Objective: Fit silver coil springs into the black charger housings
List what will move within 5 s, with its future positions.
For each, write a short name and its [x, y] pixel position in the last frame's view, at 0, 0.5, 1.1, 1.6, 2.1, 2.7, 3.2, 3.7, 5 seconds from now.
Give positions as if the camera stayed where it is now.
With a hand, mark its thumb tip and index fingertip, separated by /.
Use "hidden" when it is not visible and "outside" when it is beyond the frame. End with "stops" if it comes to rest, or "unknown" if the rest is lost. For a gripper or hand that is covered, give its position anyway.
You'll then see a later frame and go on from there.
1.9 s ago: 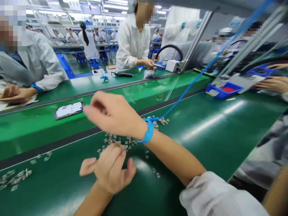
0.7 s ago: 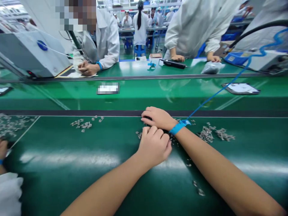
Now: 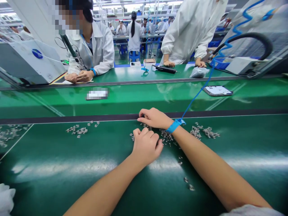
left hand: [159, 139]/[155, 144] [168, 143]/[163, 130] [180, 158]/[180, 161] unknown

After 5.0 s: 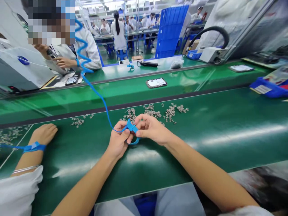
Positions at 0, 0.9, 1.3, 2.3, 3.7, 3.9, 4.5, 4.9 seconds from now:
left hand: [129, 128]/[128, 127] [143, 141]/[135, 131] [139, 138]/[132, 129] [138, 141]/[139, 133] [132, 134]/[133, 129] [135, 134]/[130, 124] [121, 127]/[118, 120] [118, 125]/[112, 119]
right hand: [133, 135]/[135, 124] [141, 134]/[144, 135] [145, 133]/[149, 132] [149, 135]/[150, 136] [134, 137]/[142, 126] [135, 136]/[142, 124] [144, 122]/[153, 114] [146, 120]/[155, 113]

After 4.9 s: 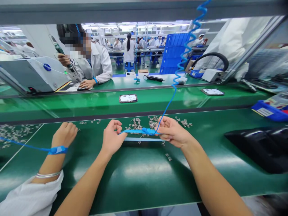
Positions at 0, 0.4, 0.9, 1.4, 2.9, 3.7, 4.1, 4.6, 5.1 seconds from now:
left hand: [126, 133]/[121, 126] [129, 129]/[120, 123] [124, 122]/[122, 123] [142, 137]/[136, 132] [136, 139]/[135, 133] [141, 142]/[139, 138] [140, 143]/[137, 138] [144, 149]/[139, 143] [141, 147]/[138, 141]
right hand: [154, 131]/[162, 125] [155, 132]/[162, 126] [158, 121]/[163, 131] [141, 139]/[141, 139] [140, 143]/[142, 142] [142, 143]/[143, 142] [142, 139]/[144, 142] [143, 136]/[145, 136] [142, 145]/[140, 137]

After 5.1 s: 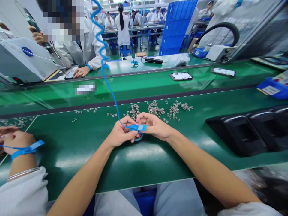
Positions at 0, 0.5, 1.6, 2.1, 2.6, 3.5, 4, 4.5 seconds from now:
left hand: [139, 132]/[135, 126] [140, 134]/[136, 128] [127, 121]/[128, 124] [142, 141]/[139, 127] [141, 141]/[137, 131] [126, 124]/[118, 117] [144, 139]/[140, 132] [158, 158]/[148, 140]
right hand: [139, 130]/[138, 123] [136, 130]/[140, 119] [127, 164]/[116, 153] [146, 149]/[142, 140] unknown

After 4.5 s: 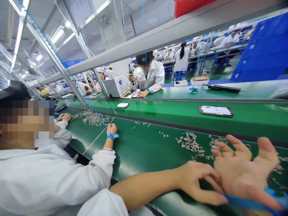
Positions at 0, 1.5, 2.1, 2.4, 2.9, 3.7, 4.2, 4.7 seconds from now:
black charger housing: hidden outside outside outside outside outside [215, 195] [154, 157]
left hand: [234, 215]/[215, 182] [238, 186]/[226, 171] outside outside outside outside outside/[220, 215] outside/[201, 202]
right hand: [254, 192]/[264, 137] [228, 189]/[218, 173] outside/[281, 204] outside/[276, 204] [287, 210]/[281, 212] outside/[273, 203] outside outside

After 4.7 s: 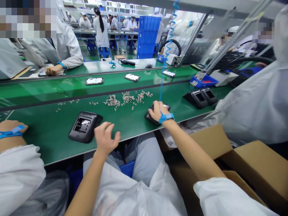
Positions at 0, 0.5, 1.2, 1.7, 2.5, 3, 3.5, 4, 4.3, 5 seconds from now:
black charger housing: [156, 115] [125, 122] [125, 120] [124, 125] [125, 124] [119, 126] [104, 126] [101, 127] stops
black charger housing: [196, 99] [196, 99] [196, 99] [196, 99] [196, 99] [196, 99] [190, 98] [136, 114] [137, 117] [137, 122]
left hand: [116, 133]/[113, 125] [127, 134]/[126, 125] [122, 131]/[123, 124] [127, 133]/[125, 126] [128, 135]/[125, 126] [126, 138]/[123, 127] [115, 139]/[108, 125] [140, 128]/[139, 118] [139, 127]/[136, 127] [138, 126]/[135, 128]
right hand: [151, 108]/[154, 105] [132, 109]/[133, 109] [127, 100]/[125, 101] [123, 114]/[122, 116] [124, 115]/[120, 116] [153, 97]/[152, 96] [184, 98]/[190, 95] [142, 100]/[144, 100] [140, 103]/[141, 102] [133, 114]/[133, 115]

